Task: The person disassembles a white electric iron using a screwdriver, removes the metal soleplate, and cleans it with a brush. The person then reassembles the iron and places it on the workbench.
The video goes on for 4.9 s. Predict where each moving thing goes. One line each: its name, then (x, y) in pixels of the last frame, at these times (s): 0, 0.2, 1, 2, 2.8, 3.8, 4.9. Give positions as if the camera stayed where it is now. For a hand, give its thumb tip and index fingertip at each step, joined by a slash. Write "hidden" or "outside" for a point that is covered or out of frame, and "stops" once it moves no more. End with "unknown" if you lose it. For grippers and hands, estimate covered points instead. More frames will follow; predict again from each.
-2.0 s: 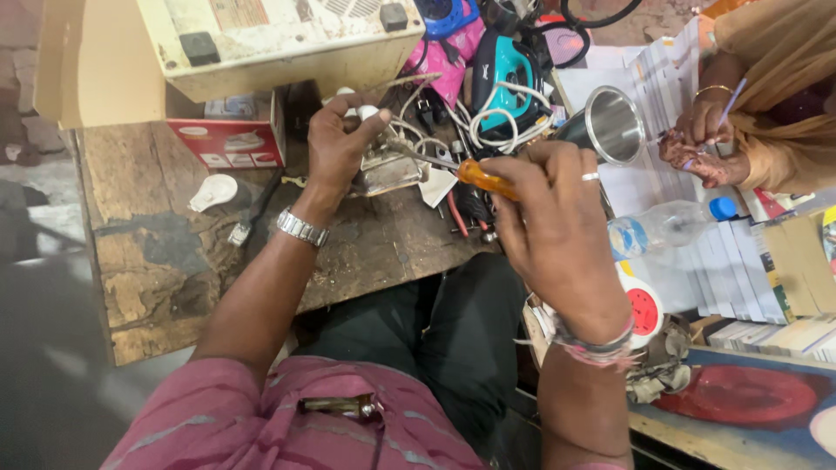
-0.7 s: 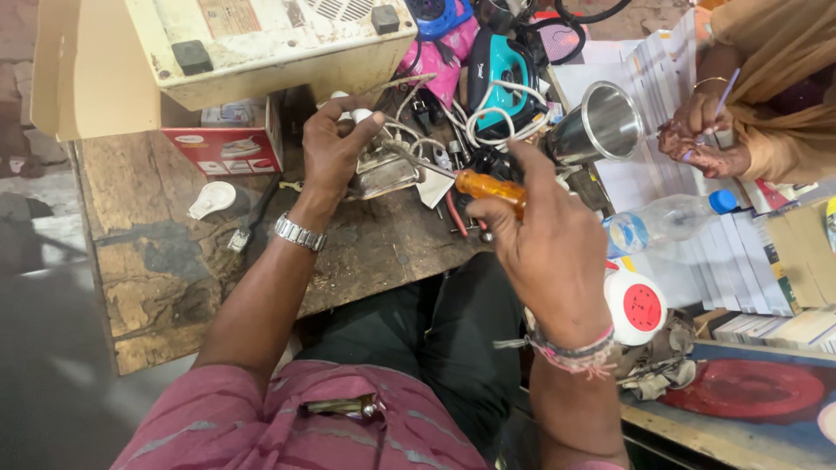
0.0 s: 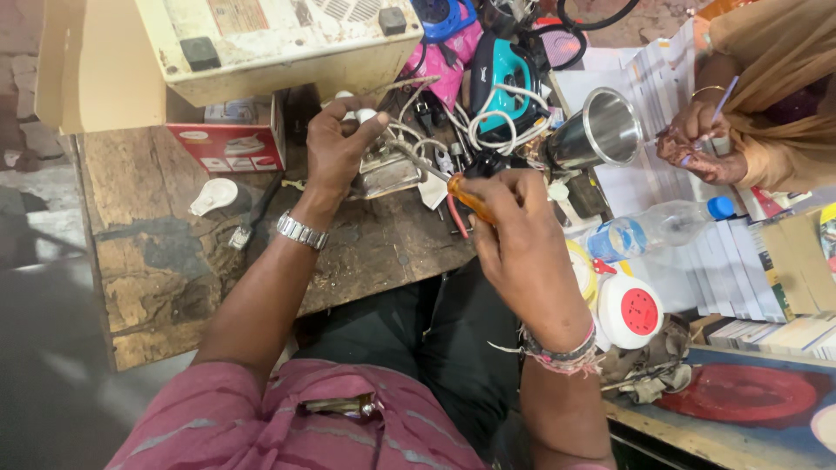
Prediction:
orange-handled screwdriver: (456, 187) (470, 190) (464, 204) (450, 194) (451, 195) (460, 201) (410, 229)
right hand: (478, 220)/(470, 182) (489, 224)/(491, 197) (487, 232)/(496, 208) (463, 207)/(499, 167) (466, 223)/(471, 196) (481, 223)/(492, 205) (414, 258)/(425, 237)

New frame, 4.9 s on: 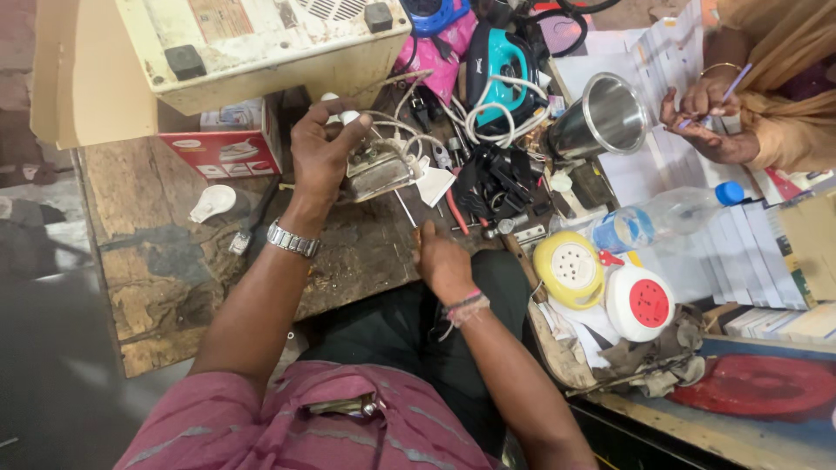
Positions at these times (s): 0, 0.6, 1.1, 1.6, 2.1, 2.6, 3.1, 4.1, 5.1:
orange-handled screwdriver: (414, 226) hidden hidden hidden hidden hidden (427, 241) hidden hidden
left hand: (366, 121)/(357, 108) (380, 125)/(370, 110) (380, 126)/(370, 109) (384, 129)/(375, 113) (384, 129)/(374, 110) (384, 132)/(375, 116) (375, 128)/(366, 111) (386, 132)/(375, 114) (389, 135)/(378, 116)
right hand: (418, 256)/(429, 234) (378, 171)/(388, 169) (370, 162)/(385, 164) (374, 167)/(387, 166) (371, 163)/(387, 165) (385, 168)/(390, 155) (399, 165)/(398, 149) (377, 168)/(389, 169) (379, 171)/(390, 166)

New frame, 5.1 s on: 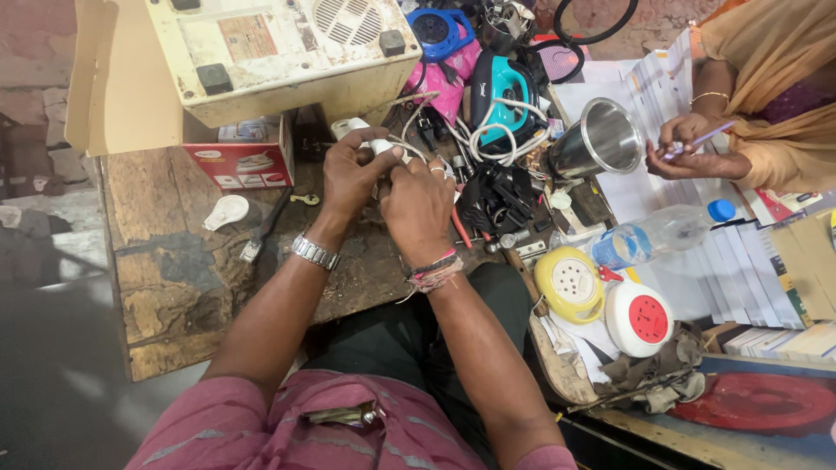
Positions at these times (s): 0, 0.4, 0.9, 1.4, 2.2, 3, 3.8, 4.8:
left hand: (396, 152)/(387, 134) (395, 152)/(387, 135) (397, 153)/(388, 135) (385, 143)/(376, 126) (381, 145)/(373, 127) (388, 150)/(380, 133) (388, 154)/(380, 136) (403, 173)/(396, 151)
right hand: (386, 186)/(397, 181) (385, 183)/(398, 180) (386, 183)/(398, 179) (403, 179)/(406, 162) (403, 195)/(409, 185) (390, 187)/(389, 180) (410, 229)/(391, 213) (415, 196)/(419, 194)

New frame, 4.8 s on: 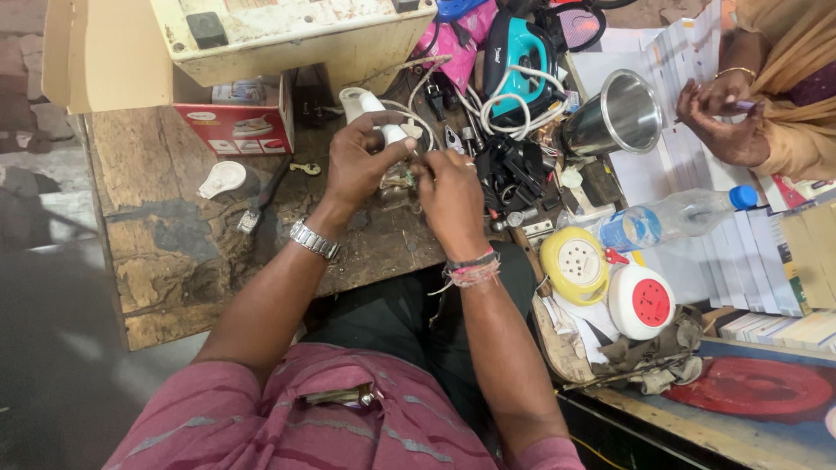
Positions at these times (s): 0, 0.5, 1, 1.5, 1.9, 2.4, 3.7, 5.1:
white electric iron body with handle: (384, 131) (385, 137) (379, 157) (358, 162) (365, 170) (372, 159) (433, 132) (450, 123)
left hand: (409, 144)/(402, 120) (407, 149)/(398, 122) (414, 207)/(407, 179) (369, 187)/(342, 148) (377, 176)/(375, 165) (411, 201)/(399, 179) (470, 152)/(448, 135) (387, 183)/(384, 167)
right hand: (420, 169)/(425, 167) (415, 209)/(433, 185) (416, 240)/(421, 224) (394, 236)/(400, 222) (402, 248)/(403, 236) (403, 243)/(409, 231) (440, 200)/(460, 170) (472, 185)/(459, 168)

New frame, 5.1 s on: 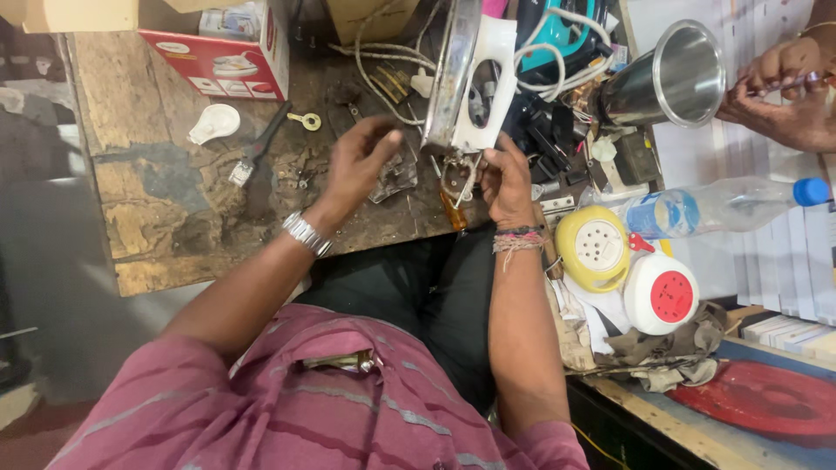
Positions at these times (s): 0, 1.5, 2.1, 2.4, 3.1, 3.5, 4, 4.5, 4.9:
white electric iron body with handle: (473, 76) (531, 91) (479, 95) (472, 91) (474, 102) stops
left hand: (396, 140)/(395, 122) (344, 154)/(339, 112) (343, 155)/(340, 130) (344, 159)/(339, 136) (371, 195)/(380, 154) (375, 174)/(389, 162) (379, 174)/(370, 177) (315, 157)/(305, 153) (314, 143)/(318, 139)
right hand: (490, 150)/(478, 129) (545, 131)/(538, 110) (486, 137)/(501, 114) (460, 145)/(471, 108) (419, 176)/(418, 167) (417, 182)/(414, 171) (417, 183)/(416, 170) (418, 184)/(417, 174) (427, 179)/(426, 171)

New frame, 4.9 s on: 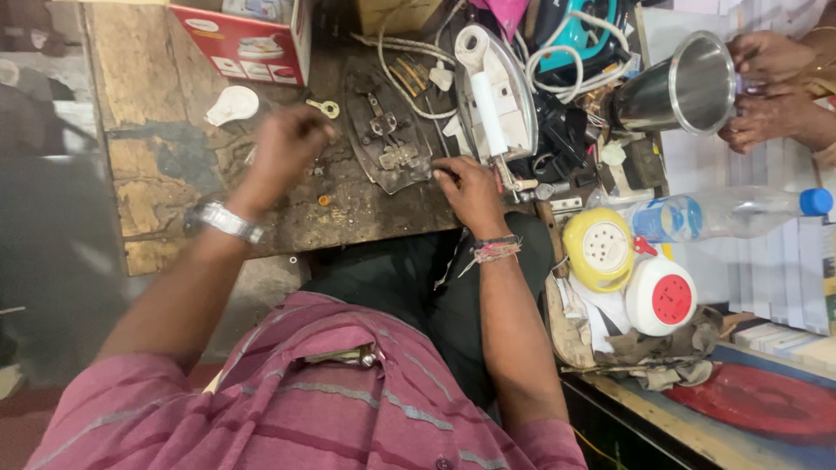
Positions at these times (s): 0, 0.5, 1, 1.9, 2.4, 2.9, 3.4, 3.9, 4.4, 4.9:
small flat metal piece: hidden hidden hidden hidden (406, 177) (397, 177) (382, 183) (319, 144) hidden hidden
left hand: (326, 131)/(330, 128) (383, 191)/(380, 177) (384, 195)/(382, 177) (399, 194)/(410, 172) (376, 192)/(381, 190) (378, 189)/(374, 183) (381, 180)/(381, 181) (313, 146)/(313, 143) (162, 86)/(161, 91) (270, 133)/(263, 125)
right hand: (436, 174)/(436, 165) (430, 174)/(430, 155) (425, 181)/(419, 166) (423, 182)/(432, 179) (416, 179)/(423, 176) (402, 175)/(413, 171) (386, 176)/(383, 184) (385, 198)/(383, 174) (397, 199)/(394, 180) (390, 213)/(384, 194)

